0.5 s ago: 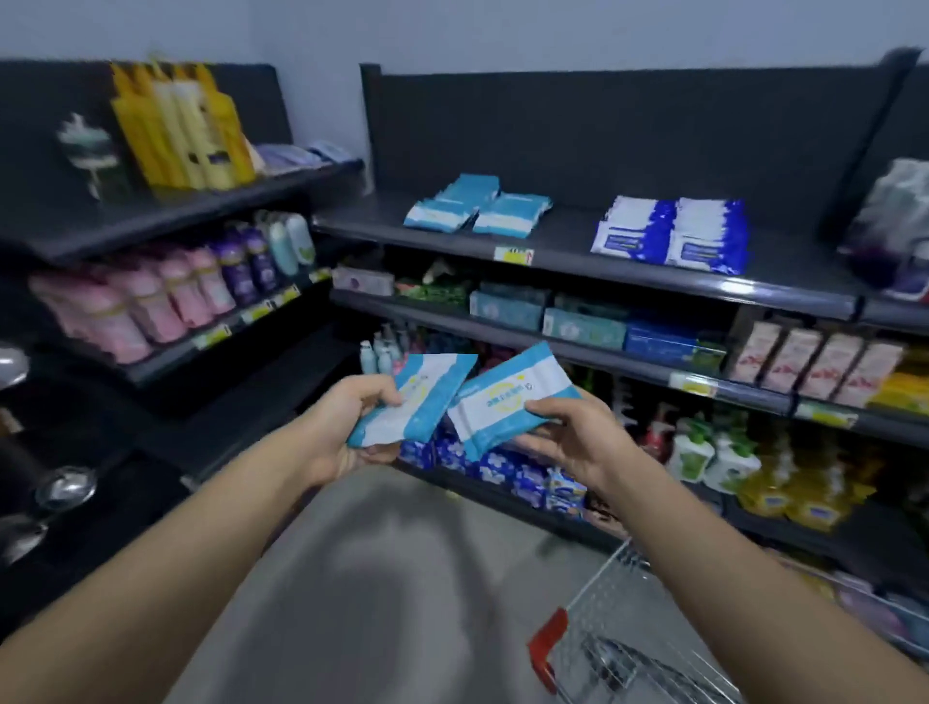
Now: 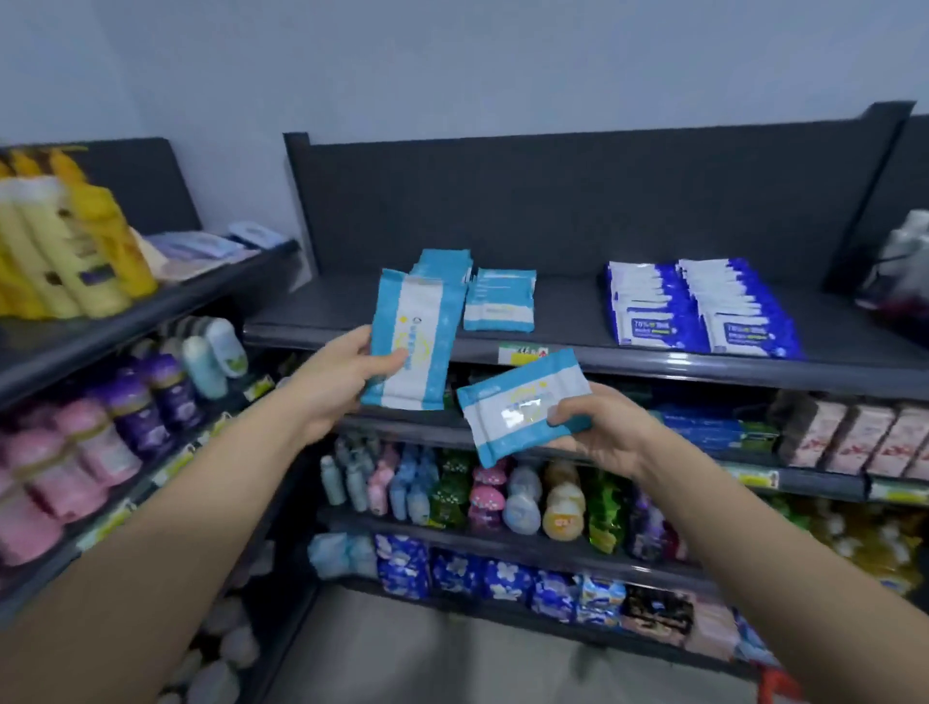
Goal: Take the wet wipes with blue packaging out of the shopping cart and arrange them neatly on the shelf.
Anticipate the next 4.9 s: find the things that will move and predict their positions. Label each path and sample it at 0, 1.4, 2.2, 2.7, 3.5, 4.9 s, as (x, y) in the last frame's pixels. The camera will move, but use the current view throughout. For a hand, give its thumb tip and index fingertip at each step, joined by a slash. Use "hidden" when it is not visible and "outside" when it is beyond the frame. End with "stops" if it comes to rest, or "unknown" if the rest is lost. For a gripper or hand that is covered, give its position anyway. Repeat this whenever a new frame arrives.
light blue and white wet wipes pack: (411, 340) (505, 330) (493, 311) (492, 303) stops
light blue and white wet wipes pack: (525, 405) (559, 330) (542, 311) (499, 332) (491, 330) (490, 340)
left hand: (407, 355)/(414, 340) (489, 317)/(512, 298) (477, 284)/(496, 271) (478, 314)/(482, 272) (481, 319)/(493, 276) (504, 260)/(485, 243)
right hand: (550, 425)/(534, 396) (547, 286)/(541, 287) (524, 266)/(525, 272) (473, 301)/(479, 282) (476, 315)/(500, 270) (518, 252)/(519, 258)

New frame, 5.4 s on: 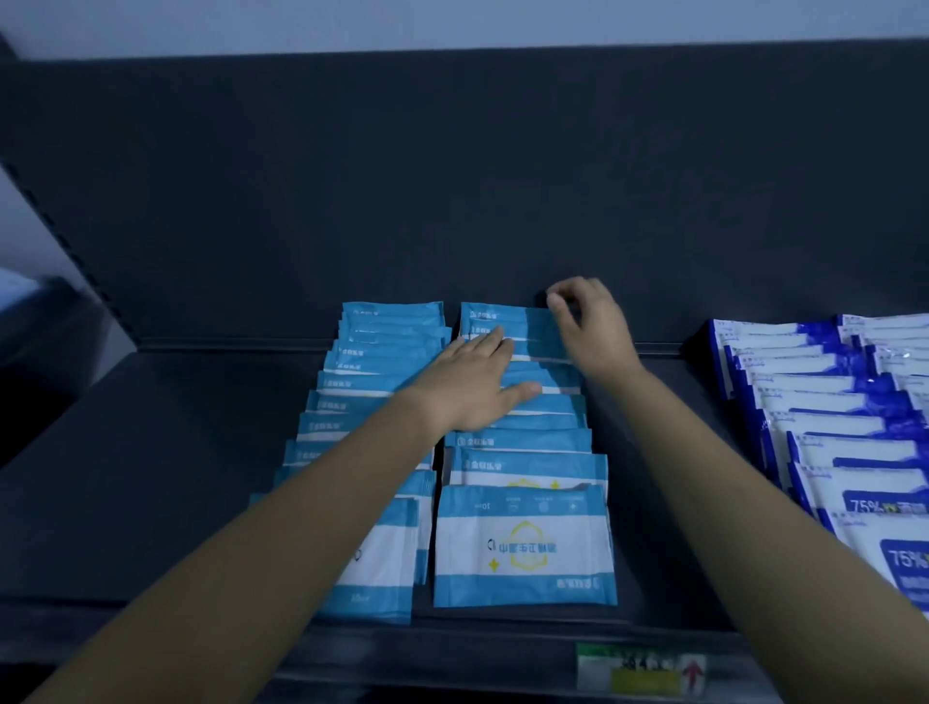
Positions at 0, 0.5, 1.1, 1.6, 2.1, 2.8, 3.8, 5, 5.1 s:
light blue and white wet wipes pack: (524, 546) (524, 546) (526, 548) (559, 441) (527, 558) stops
left hand: (539, 382)/(511, 332) (527, 459)/(523, 398) (552, 605)/(524, 510) (555, 457)/(546, 398) (507, 614)/(511, 441) (529, 405)/(491, 348) (530, 384)/(487, 330) (371, 354)/(345, 315) (348, 332)/(332, 323)
right hand: (554, 298)/(549, 294) (540, 456)/(543, 403) (566, 463)/(550, 428) (560, 485)/(547, 446) (546, 578)/(504, 498) (559, 353)/(550, 363) (550, 317)/(556, 320) (415, 360)/(426, 330) (418, 349)/(435, 322)

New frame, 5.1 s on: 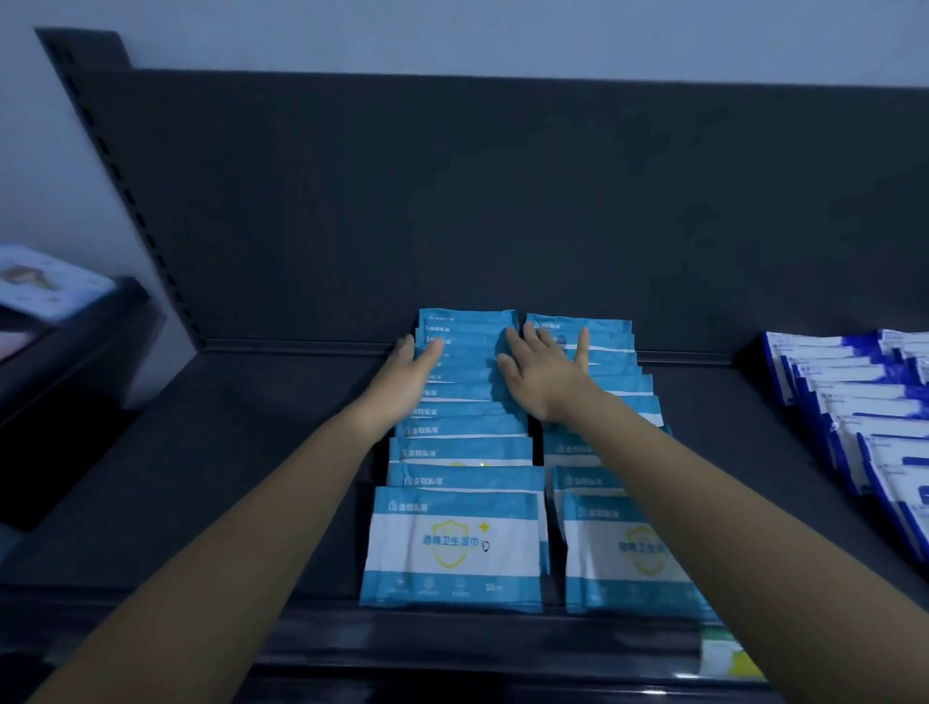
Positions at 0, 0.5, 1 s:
left hand: (445, 336)/(414, 328) (500, 433)/(481, 366) (576, 510)/(535, 427)
right hand: (505, 353)/(511, 329) (533, 377)/(534, 341) (591, 481)/(596, 424)

